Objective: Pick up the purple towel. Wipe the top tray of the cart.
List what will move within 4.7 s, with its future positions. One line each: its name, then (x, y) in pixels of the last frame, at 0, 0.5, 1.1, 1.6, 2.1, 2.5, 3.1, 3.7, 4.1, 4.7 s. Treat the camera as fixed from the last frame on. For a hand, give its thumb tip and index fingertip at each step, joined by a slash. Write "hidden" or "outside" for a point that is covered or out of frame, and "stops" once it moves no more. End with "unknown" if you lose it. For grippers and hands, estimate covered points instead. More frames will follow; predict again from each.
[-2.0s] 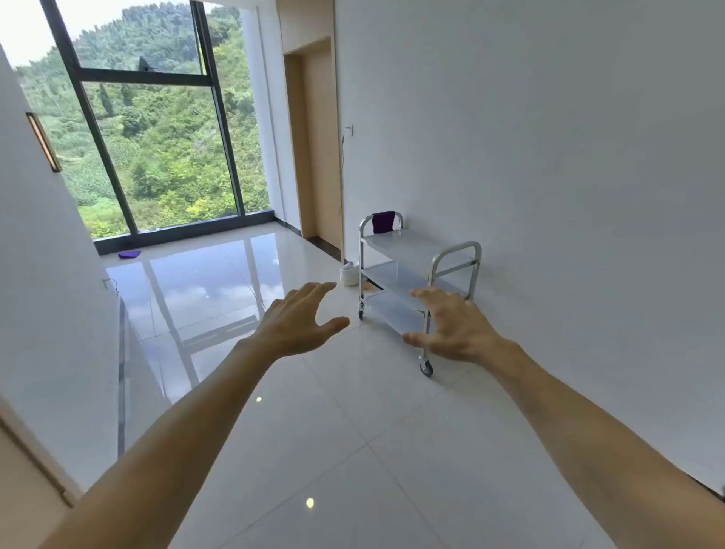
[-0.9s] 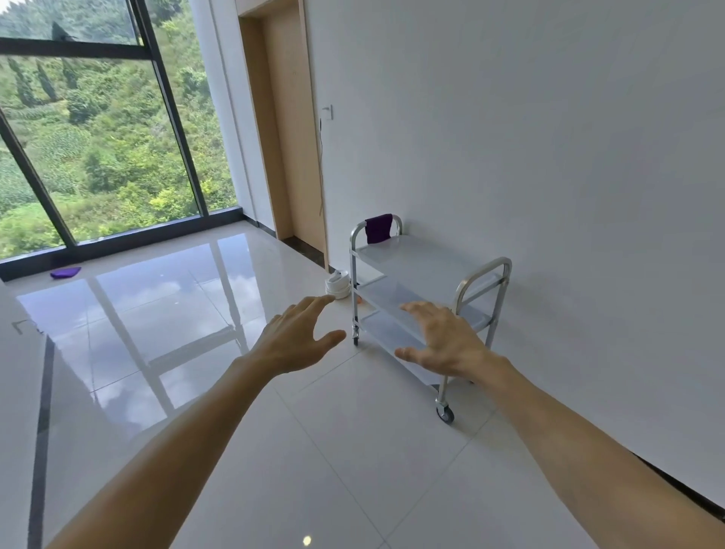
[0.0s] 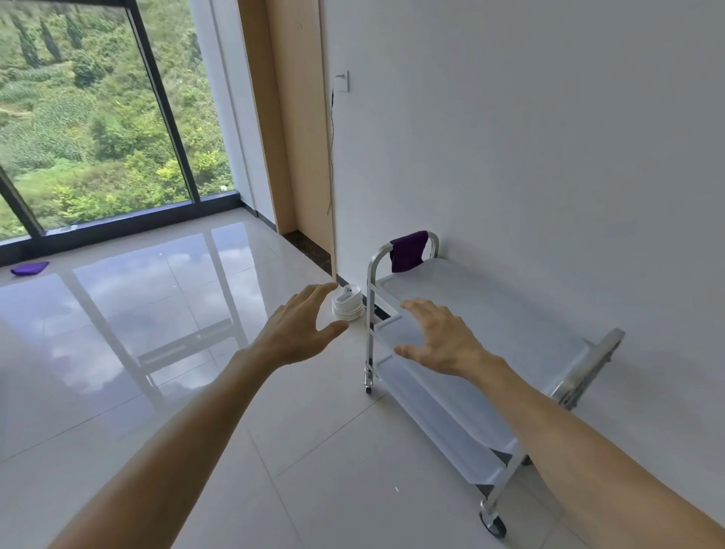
purple towel: (408, 251) (408, 251) (408, 251) (408, 251) (413, 248) (430, 247) (395, 258) (376, 259) (394, 241) (407, 277)
left hand: (347, 322)/(336, 281) (343, 243)/(341, 223) (370, 229)/(369, 220) (395, 232)/(397, 227) (409, 247)/(420, 232) (429, 238)/(438, 233) (385, 255)/(397, 242) (366, 246)/(379, 239) (388, 227)/(400, 226) (402, 253)/(408, 256)
right hand: (394, 346)/(403, 300) (381, 268)/(392, 244) (403, 241)/(411, 228) (409, 259)/(418, 253) (404, 283)/(414, 272) (404, 296)/(414, 279) (403, 293)/(412, 279) (403, 255)/(408, 249) (404, 232)/(405, 226) (426, 264)/(425, 261)

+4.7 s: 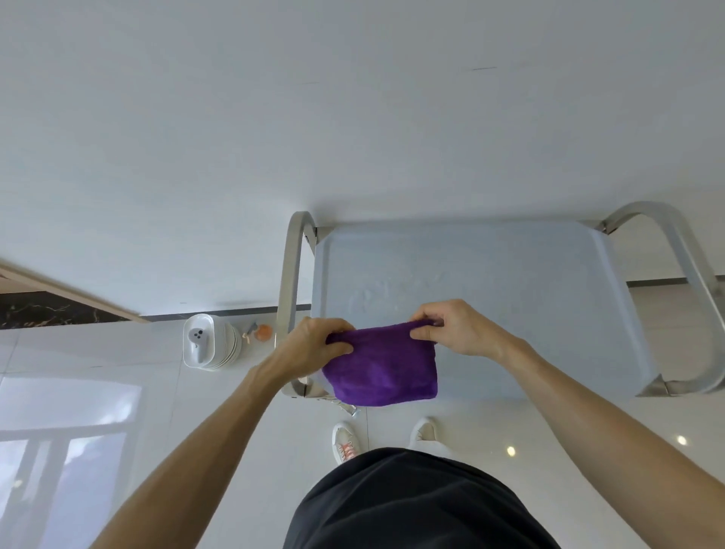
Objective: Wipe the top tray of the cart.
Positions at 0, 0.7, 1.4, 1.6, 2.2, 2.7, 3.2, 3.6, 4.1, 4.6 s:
purple towel: (383, 363) (400, 341) (388, 357) (380, 360) (371, 318) (348, 339) (374, 321) (362, 250) (381, 328) (427, 353)
left hand: (345, 344)/(356, 335) (397, 336)/(398, 318) (416, 351)/(404, 326) (405, 354)/(392, 324) (396, 313)/(380, 287) (371, 330)/(351, 305) (397, 325)/(382, 298) (389, 250)/(371, 229) (406, 337)/(397, 306) (458, 363)/(448, 331)
right hand: (414, 335)/(408, 331) (461, 342)/(459, 316) (457, 339)/(459, 316) (448, 338)/(454, 312) (451, 330)/(458, 306) (447, 327)/(453, 304) (447, 329)/(454, 305) (447, 327)/(454, 304) (447, 328)/(453, 304) (462, 314)/(459, 300)

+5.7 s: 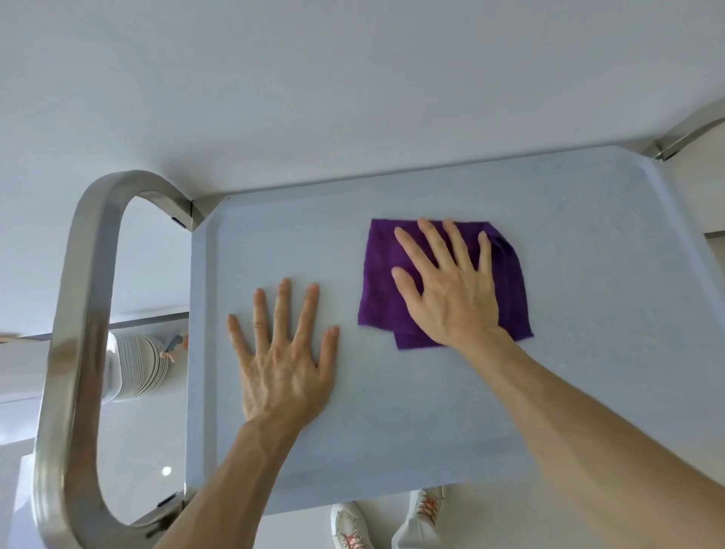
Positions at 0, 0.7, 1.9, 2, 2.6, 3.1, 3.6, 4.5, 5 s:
purple towel: (444, 282) (489, 361) (423, 254) (430, 294) (536, 382) (539, 374) (544, 346) (568, 364) (591, 233)
left hand: (328, 327)/(307, 287) (329, 329)/(308, 288) (324, 329)/(305, 288) (324, 330)/(305, 289) (330, 330)/(309, 288) (431, 312)/(427, 273) (435, 306)/(428, 265) stops
right hand: (403, 272)/(407, 236) (435, 365)/(437, 318) (366, 263)/(382, 219) (371, 304)/(385, 255) (477, 388)/(483, 330) (477, 380)/(484, 322) (480, 360)/(492, 302) (503, 380)/(513, 319) (532, 226)/(555, 191)

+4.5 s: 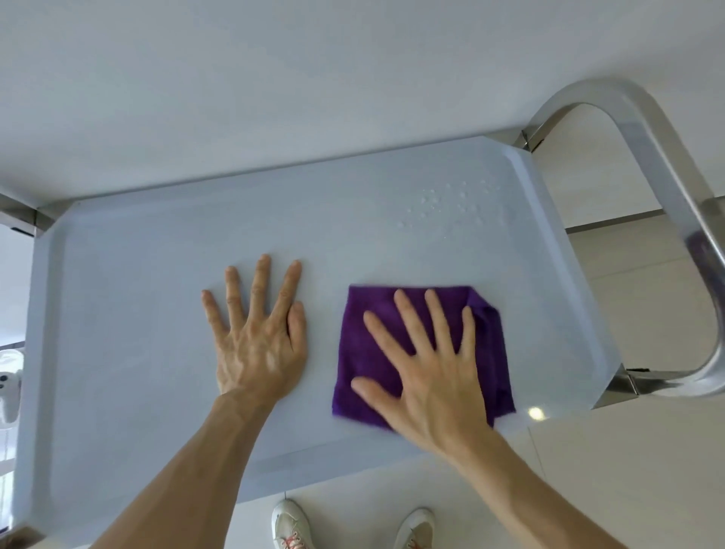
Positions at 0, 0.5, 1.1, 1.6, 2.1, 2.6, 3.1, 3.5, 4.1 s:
purple towel: (423, 355) (452, 223) (425, 232) (371, 211) (476, 236) (465, 334) (467, 323) (489, 194) (516, 270)
left hand: (295, 305)/(290, 263) (297, 304)/(291, 265) (297, 305)/(292, 267) (292, 307)/(289, 267) (294, 305)/(289, 266) (296, 306)/(290, 266) (378, 297)/(376, 265) (401, 292)/(384, 253) (400, 289)/(385, 251)
right hand: (361, 376)/(374, 313) (394, 219)/(423, 182) (378, 244)/(381, 207) (320, 229)/(326, 188) (425, 238)/(439, 200) (413, 345)/(422, 295) (416, 329)/(423, 283) (444, 196)/(452, 162) (464, 275)/(476, 232)

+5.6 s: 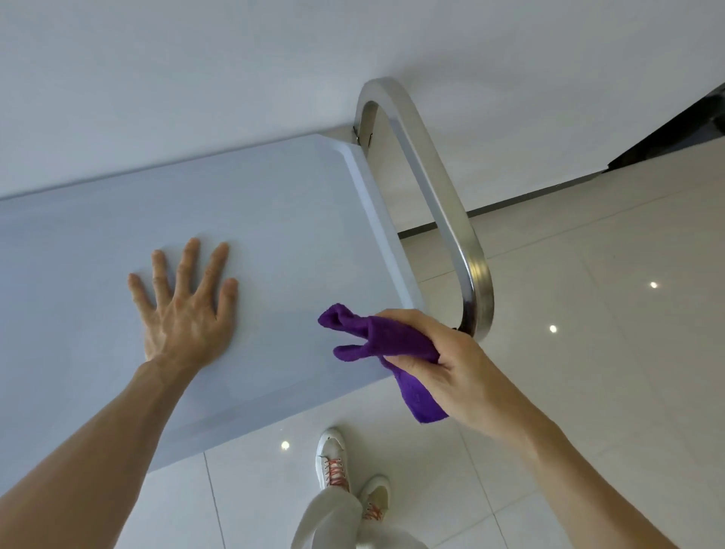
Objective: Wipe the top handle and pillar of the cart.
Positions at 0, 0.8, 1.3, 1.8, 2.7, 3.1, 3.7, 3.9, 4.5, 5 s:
purple towel: (392, 349) (442, 261) (460, 302) (400, 152) (421, 187) (393, 141) (452, 289) (451, 320) (441, 331) (428, 355)
left hand: (229, 280)/(217, 245) (345, 284)/(341, 250) (346, 284)/(342, 248) (347, 281)/(342, 248) (348, 284)/(342, 249) (347, 284)/(343, 248) (348, 281)/(342, 244) (345, 281)/(341, 244) (362, 314)/(350, 307) (386, 400)/(383, 358)
right hand: (386, 350)/(369, 323) (427, 233)/(453, 178) (445, 292)/(469, 244) (386, 123)/(410, 65) (405, 183)/(391, 127) (375, 127)/(364, 92) (452, 281)/(444, 238) (452, 313)/(461, 282) (447, 330)/(472, 318) (438, 357)/(471, 340)

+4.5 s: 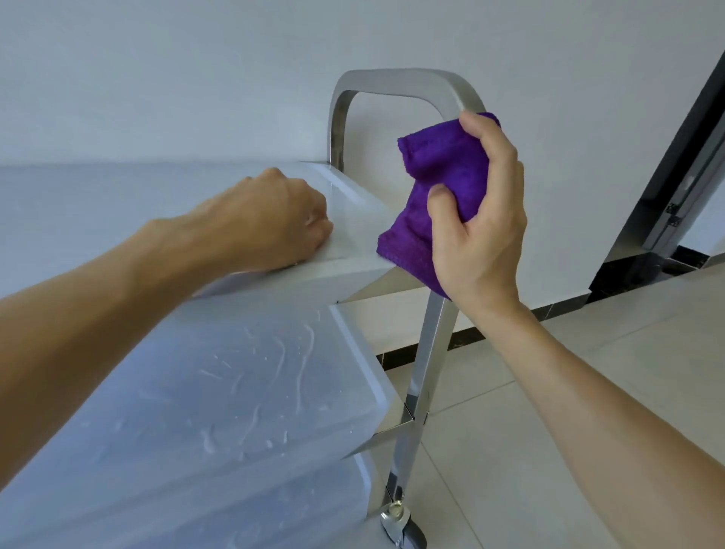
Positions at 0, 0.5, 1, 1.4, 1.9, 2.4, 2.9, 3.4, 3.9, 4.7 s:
purple towel: (439, 200) (437, 285) (422, 331) (409, 389) (421, 276) (416, 266) (170, 297) (290, 289) outside outside
left hand: (330, 213)/(316, 230) (371, 300)/(362, 251) (371, 303)/(361, 252) (371, 304)/(360, 249) (255, 206)/(302, 197) outside outside outside unknown
right hand: (447, 193)/(466, 125) (450, 261)/(488, 218) (407, 309)/(473, 273) (392, 372)/(448, 340) (386, 291)/(408, 208) (382, 260)/(372, 229) (104, 310)/(40, 264) (218, 303)/(223, 246) outside outside

